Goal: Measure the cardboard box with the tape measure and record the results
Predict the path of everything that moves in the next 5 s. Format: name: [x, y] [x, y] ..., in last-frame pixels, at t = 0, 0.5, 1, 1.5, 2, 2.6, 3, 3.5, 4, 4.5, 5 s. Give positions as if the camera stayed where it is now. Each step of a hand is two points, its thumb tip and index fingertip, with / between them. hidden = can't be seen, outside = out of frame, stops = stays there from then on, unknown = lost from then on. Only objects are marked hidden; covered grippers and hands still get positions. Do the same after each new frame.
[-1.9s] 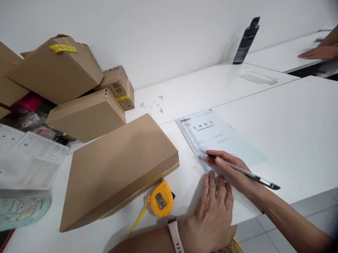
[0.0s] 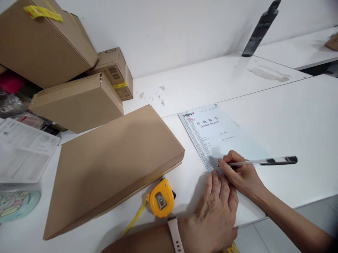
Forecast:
black and clear pen: [257, 162] [256, 162] [257, 161] [260, 161] [256, 161] [259, 161] [265, 165] [260, 159] [259, 159] [260, 160] [245, 175]
right hand: [216, 158]/[227, 168] [216, 159]/[227, 168] [217, 160]/[227, 168] [218, 159]/[229, 167] [219, 160]/[229, 168] [219, 160]/[229, 167] [221, 157]/[228, 162] [221, 160]/[232, 168] [220, 160]/[231, 168] [220, 159]/[231, 167] [227, 157]/[218, 151]

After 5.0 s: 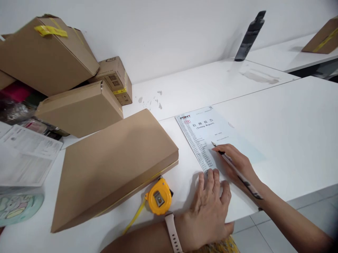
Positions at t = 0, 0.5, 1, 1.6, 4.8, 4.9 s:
yellow tape measure: [159, 197] [162, 196] outside outside outside outside
black and clear pen: [237, 172] [214, 172] [214, 172] [214, 172] hidden hidden
left hand: [238, 220]/[225, 181] [168, 198]/[163, 182] outside/[184, 226] outside unknown
right hand: [221, 156]/[213, 151] [223, 154]/[210, 145] [214, 245]/[190, 237] [252, 244]/[235, 223] [128, 102]/[138, 113] [111, 108]/[124, 117]

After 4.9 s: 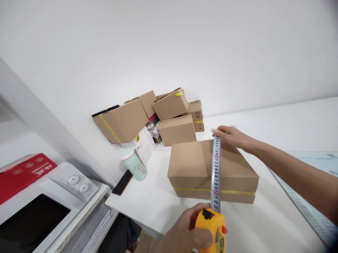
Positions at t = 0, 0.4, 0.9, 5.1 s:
yellow tape measure: [211, 231] [224, 224] [241, 233] hidden
left hand: [209, 234]/[211, 207] [213, 211]/[226, 208] [231, 222]/[237, 217] unknown
right hand: [212, 130]/[217, 137] [198, 139]/[205, 143] [199, 141]/[207, 143] [245, 192]/[232, 182]

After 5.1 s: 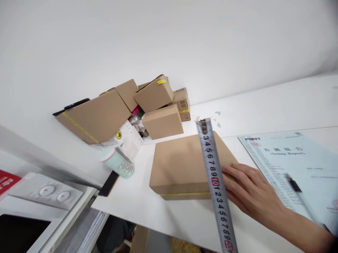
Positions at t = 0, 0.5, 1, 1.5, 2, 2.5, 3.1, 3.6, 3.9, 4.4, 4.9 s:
yellow tape measure: hidden hidden outside [234, 221] [227, 220] stops
black and clear pen: [306, 204] [306, 204] [306, 204] outside outside outside outside outside outside outside outside

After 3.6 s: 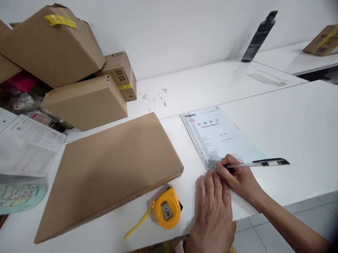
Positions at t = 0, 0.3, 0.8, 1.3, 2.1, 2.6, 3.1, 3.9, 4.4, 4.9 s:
yellow tape measure: [167, 209] [167, 209] [167, 209] [167, 209] [167, 209] [167, 209] [167, 209] [167, 209] [166, 204] [175, 219]
black and clear pen: [252, 164] [252, 163] [251, 162] [252, 162] [252, 162] [253, 161] [253, 161] [255, 161] [230, 173] [217, 176]
left hand: [232, 211]/[224, 177] [231, 210]/[224, 177] [232, 212]/[224, 177] [233, 214]/[223, 177] [233, 213]/[223, 177] [232, 211]/[223, 177] [233, 211]/[222, 177] [234, 213]/[223, 178] [194, 224]/[197, 213] [182, 240]/[166, 200]
right hand: [216, 163]/[223, 171] [218, 162]/[223, 171] [217, 162]/[224, 171] [217, 162]/[225, 170] [219, 162]/[226, 170] [219, 162]/[226, 170] [219, 162]/[227, 170] [220, 162]/[228, 169] [226, 161]/[215, 152] [217, 185]/[208, 175]

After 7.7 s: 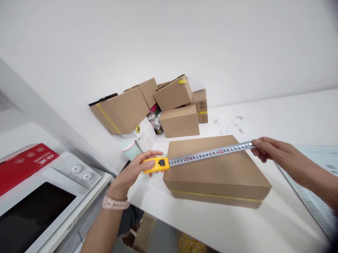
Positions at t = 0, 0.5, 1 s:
yellow tape measure: [157, 165] [228, 229] hidden
left hand: [158, 163]/[164, 157] [215, 230]/[227, 217] unknown
right hand: [250, 139]/[255, 153] [204, 133]/[212, 140] [205, 137]/[210, 141]

